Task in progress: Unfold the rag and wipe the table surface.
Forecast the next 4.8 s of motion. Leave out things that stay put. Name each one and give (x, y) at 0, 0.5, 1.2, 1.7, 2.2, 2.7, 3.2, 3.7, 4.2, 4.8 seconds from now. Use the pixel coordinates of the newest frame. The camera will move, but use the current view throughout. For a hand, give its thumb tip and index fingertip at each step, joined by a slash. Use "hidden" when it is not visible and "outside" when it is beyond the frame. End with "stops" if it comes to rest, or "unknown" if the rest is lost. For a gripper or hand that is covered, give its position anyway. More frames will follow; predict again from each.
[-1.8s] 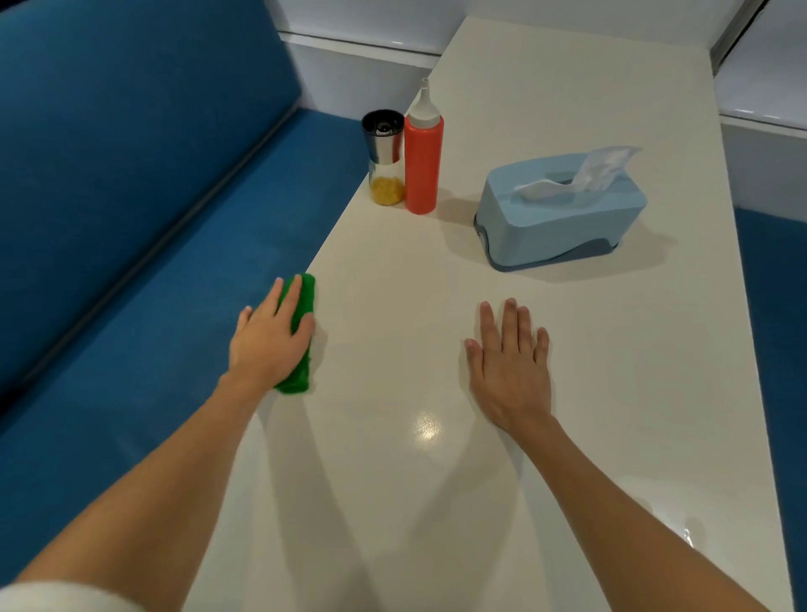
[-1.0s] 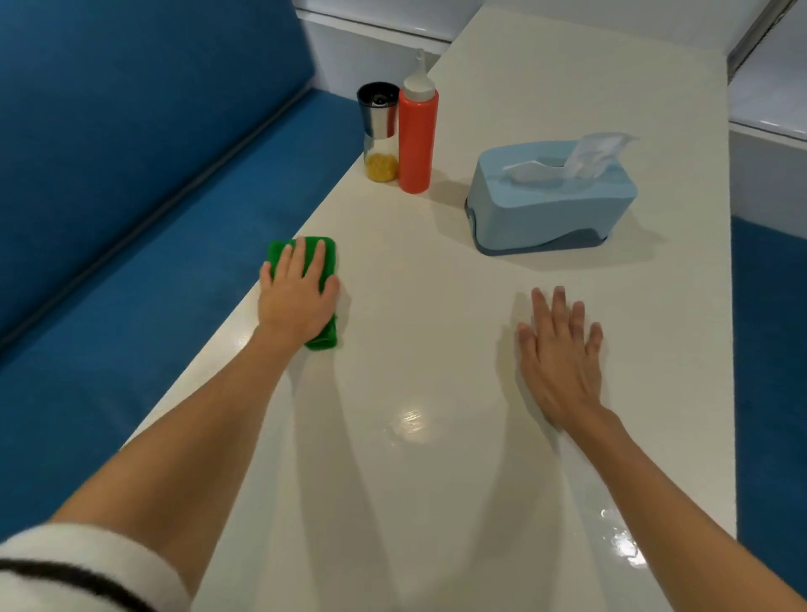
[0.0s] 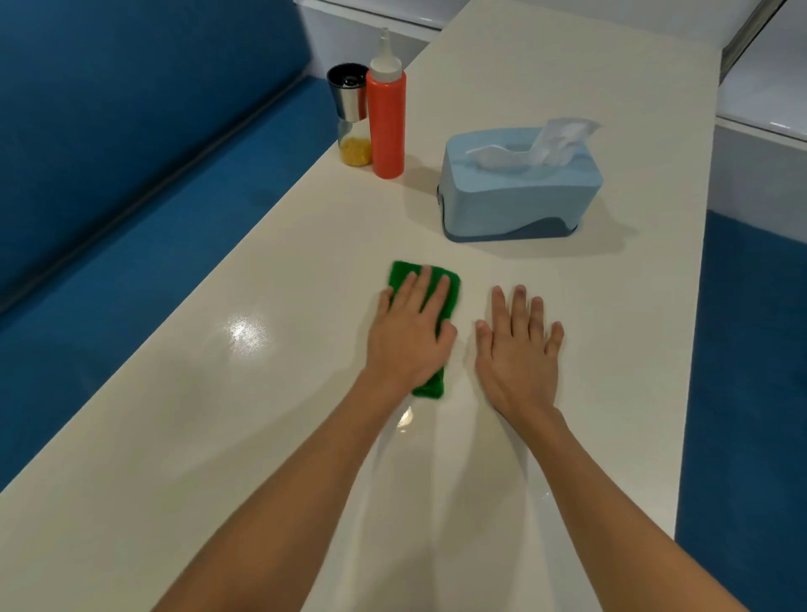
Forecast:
green rag: (419, 328) (330, 296) (405, 347) (509, 367) (534, 333) (566, 429) (525, 398) (573, 353) (437, 405) (332, 424)
left hand: (446, 324)/(441, 289) (358, 281)/(344, 248) (432, 345)/(440, 304) (529, 345)/(536, 322) (433, 347)/(428, 312) (434, 349)/(429, 314) (435, 349)/(430, 315) (377, 378)/(378, 339) (280, 385)/(282, 347) (169, 371)/(169, 338)
right hand: (487, 324)/(504, 288) (492, 319)/(509, 285) (553, 337)/(571, 304) (553, 317)/(569, 284) (503, 309)/(520, 267) (531, 425)/(503, 380) (488, 376)/(478, 338) (539, 323)/(545, 292) (403, 402)/(376, 370) (289, 426)/(271, 394)

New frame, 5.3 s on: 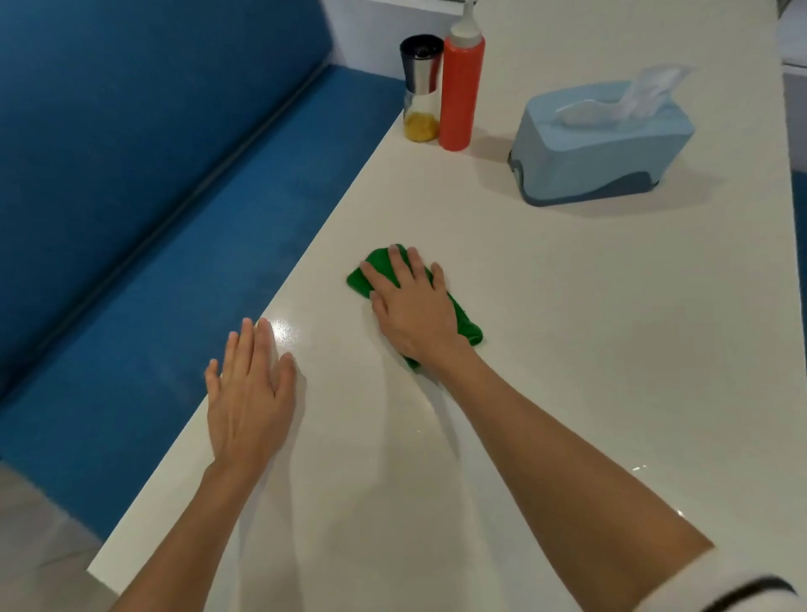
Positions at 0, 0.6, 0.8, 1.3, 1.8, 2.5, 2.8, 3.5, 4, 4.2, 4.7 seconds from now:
green rag: (414, 305) (425, 273) (378, 311) (417, 266) (404, 327) (398, 296) (372, 246) (403, 266) (339, 334) (335, 323) (245, 415)
left hand: (281, 359)/(260, 325) (282, 357)/(260, 325) (282, 357)/(259, 323) (281, 355)/(258, 322) (281, 358)/(258, 326) (281, 358)/(257, 328) (282, 358)/(257, 324) (278, 356)/(258, 329) (302, 316)/(265, 284) (350, 277)/(293, 278) (271, 384)/(273, 344)
right hand: (378, 292)/(368, 261) (385, 261)/(380, 233) (336, 308)/(325, 276) (378, 254)/(370, 227) (367, 330)/(344, 304) (363, 301)/(339, 283) (332, 239)/(329, 212) (363, 254)/(354, 230) (353, 250)/(345, 228) (403, 282)/(406, 257) (397, 290)/(394, 254)

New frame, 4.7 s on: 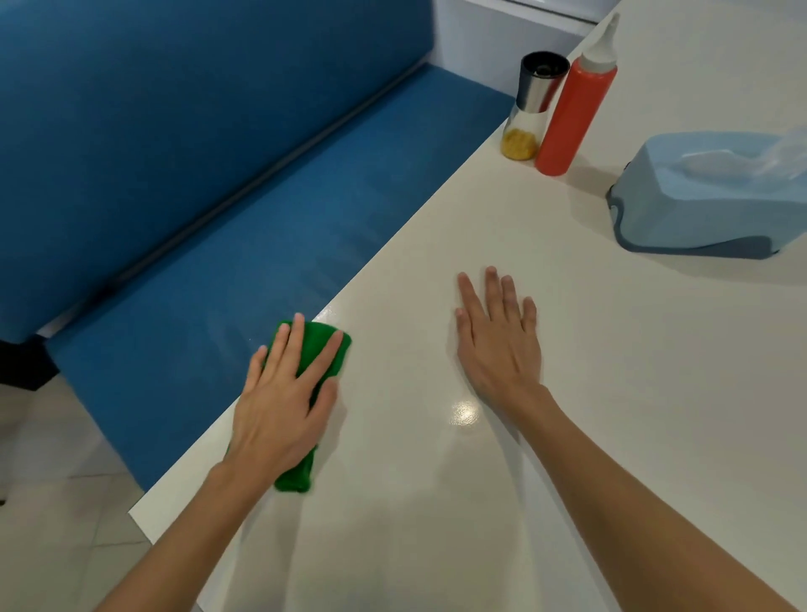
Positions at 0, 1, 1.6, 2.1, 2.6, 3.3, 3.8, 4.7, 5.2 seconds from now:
green rag: (296, 401) (367, 345) (346, 336) (346, 400) (436, 420) (441, 426) (400, 354) (468, 402) (369, 358)
left hand: (327, 376)/(334, 336) (402, 320)/(396, 290) (381, 309)/(369, 278) (385, 384)/(398, 345) (478, 421)/(492, 377) (481, 427)/(490, 380) (435, 336)/(423, 293) (513, 394)/(506, 350) (405, 337)/(403, 300)
right hand: (466, 310)/(470, 271) (463, 311)/(463, 273) (537, 309)/(545, 272) (551, 345)/(561, 307) (550, 345)/(560, 305) (551, 344)/(561, 305) (553, 345)/(560, 306) (609, 397)/(620, 354) (608, 397)/(620, 354)

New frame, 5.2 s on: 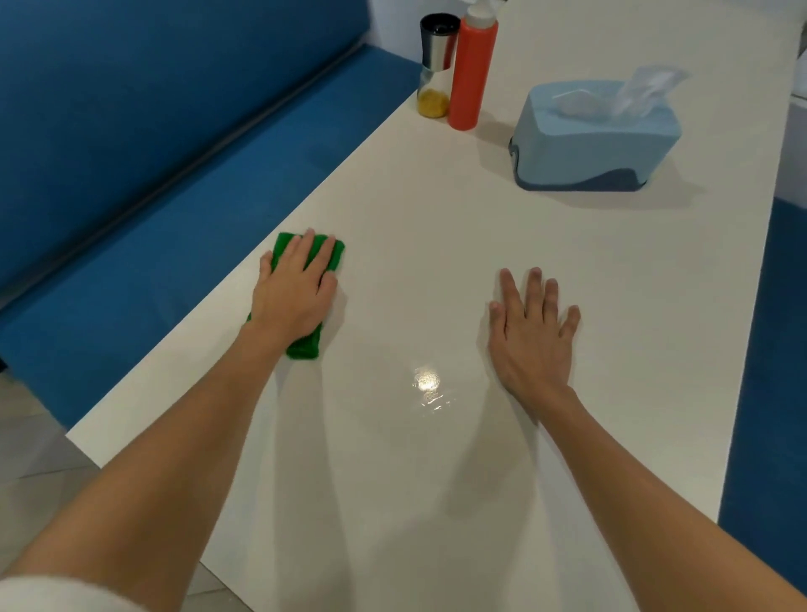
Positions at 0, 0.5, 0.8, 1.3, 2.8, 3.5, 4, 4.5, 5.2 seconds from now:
green rag: (296, 293) (269, 373) (275, 292) (193, 395) (160, 404) (176, 434) (312, 309) (316, 429) (292, 375)
left hand: (327, 270)/(327, 240) (305, 355)/(317, 318) (302, 264)/(294, 238) (226, 363)/(229, 326) (31, 445)/(76, 419) (92, 387)/(104, 359) (187, 406)/(170, 368) (182, 406)/(170, 368) (236, 371)/(219, 340)
right hand: (500, 305)/(511, 270) (500, 304)/(510, 271) (457, 263)/(454, 240) (349, 281)/(353, 246) (111, 405)/(112, 354) (127, 447)/(130, 376) (282, 305)/(276, 268) (300, 437)/(264, 405) (264, 374)/(239, 339)

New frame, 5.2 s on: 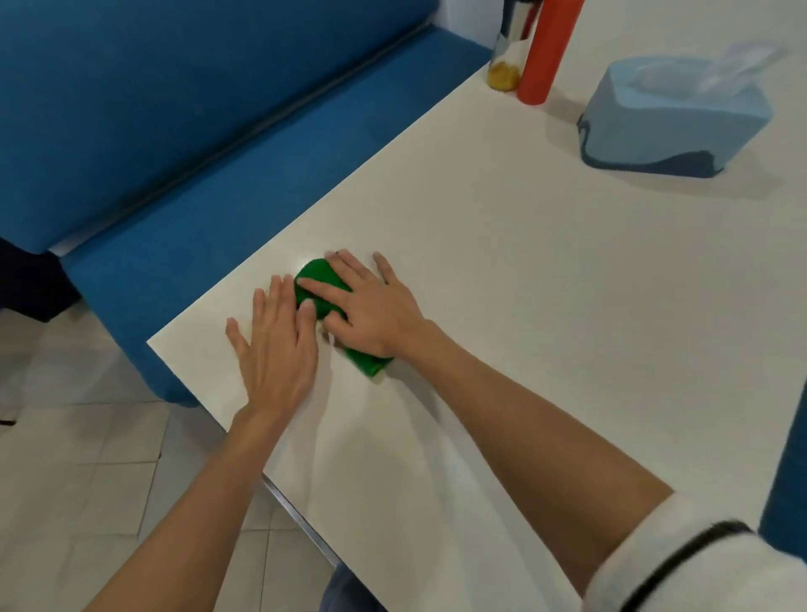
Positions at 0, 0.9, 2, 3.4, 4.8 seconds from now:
green rag: (349, 315) (453, 264) (529, 360) (408, 432) (377, 304)
left hand: (303, 302)/(288, 274) (326, 315)/(309, 280) (325, 316)/(310, 282) (281, 358)/(261, 323) (228, 341)/(213, 312)
right hand: (326, 310)/(305, 276) (434, 254)/(422, 220) (523, 353)/(488, 314) (382, 427)/(369, 372) (358, 296)/(356, 256)

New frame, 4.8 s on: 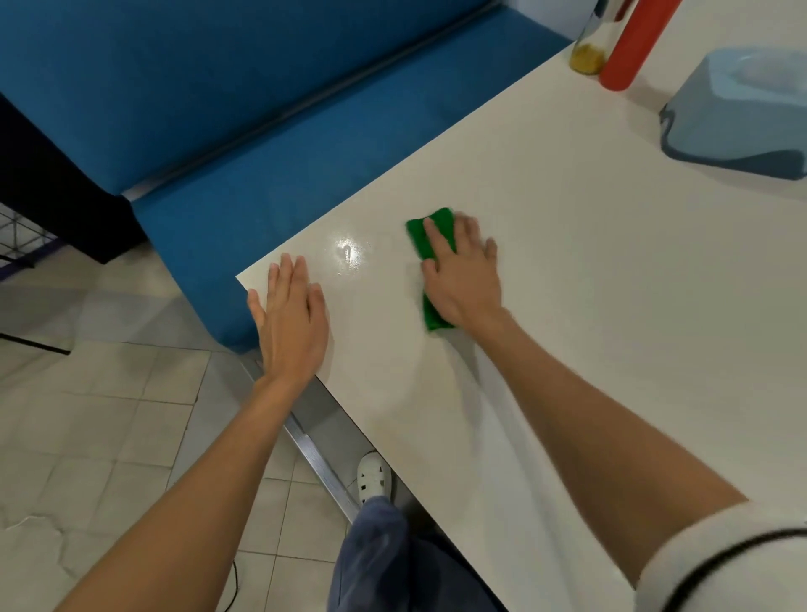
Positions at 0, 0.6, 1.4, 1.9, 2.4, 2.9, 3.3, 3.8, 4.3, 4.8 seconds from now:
green rag: (445, 268) (454, 247) (411, 207) (378, 285) (396, 337) (520, 275) (416, 449) (513, 370) (590, 354) (588, 356)
left hand: (310, 284)/(295, 257) (279, 255)/(279, 245) (258, 222)/(288, 248) (277, 212)/(292, 228) (344, 280)/(326, 243) (342, 284)/(330, 252) (368, 299)/(359, 261) (442, 343)/(441, 302) (440, 350)/(438, 309) (634, 324)/(598, 280)
right hand: (430, 257)/(430, 220) (441, 235)/(425, 206) (399, 191)/(403, 162) (365, 280)/(349, 249) (374, 331)/(370, 288) (504, 262)/(519, 228) (398, 450)/(387, 399) (497, 354)/(517, 316) (577, 343)/(578, 300) (779, 356)/(795, 322)

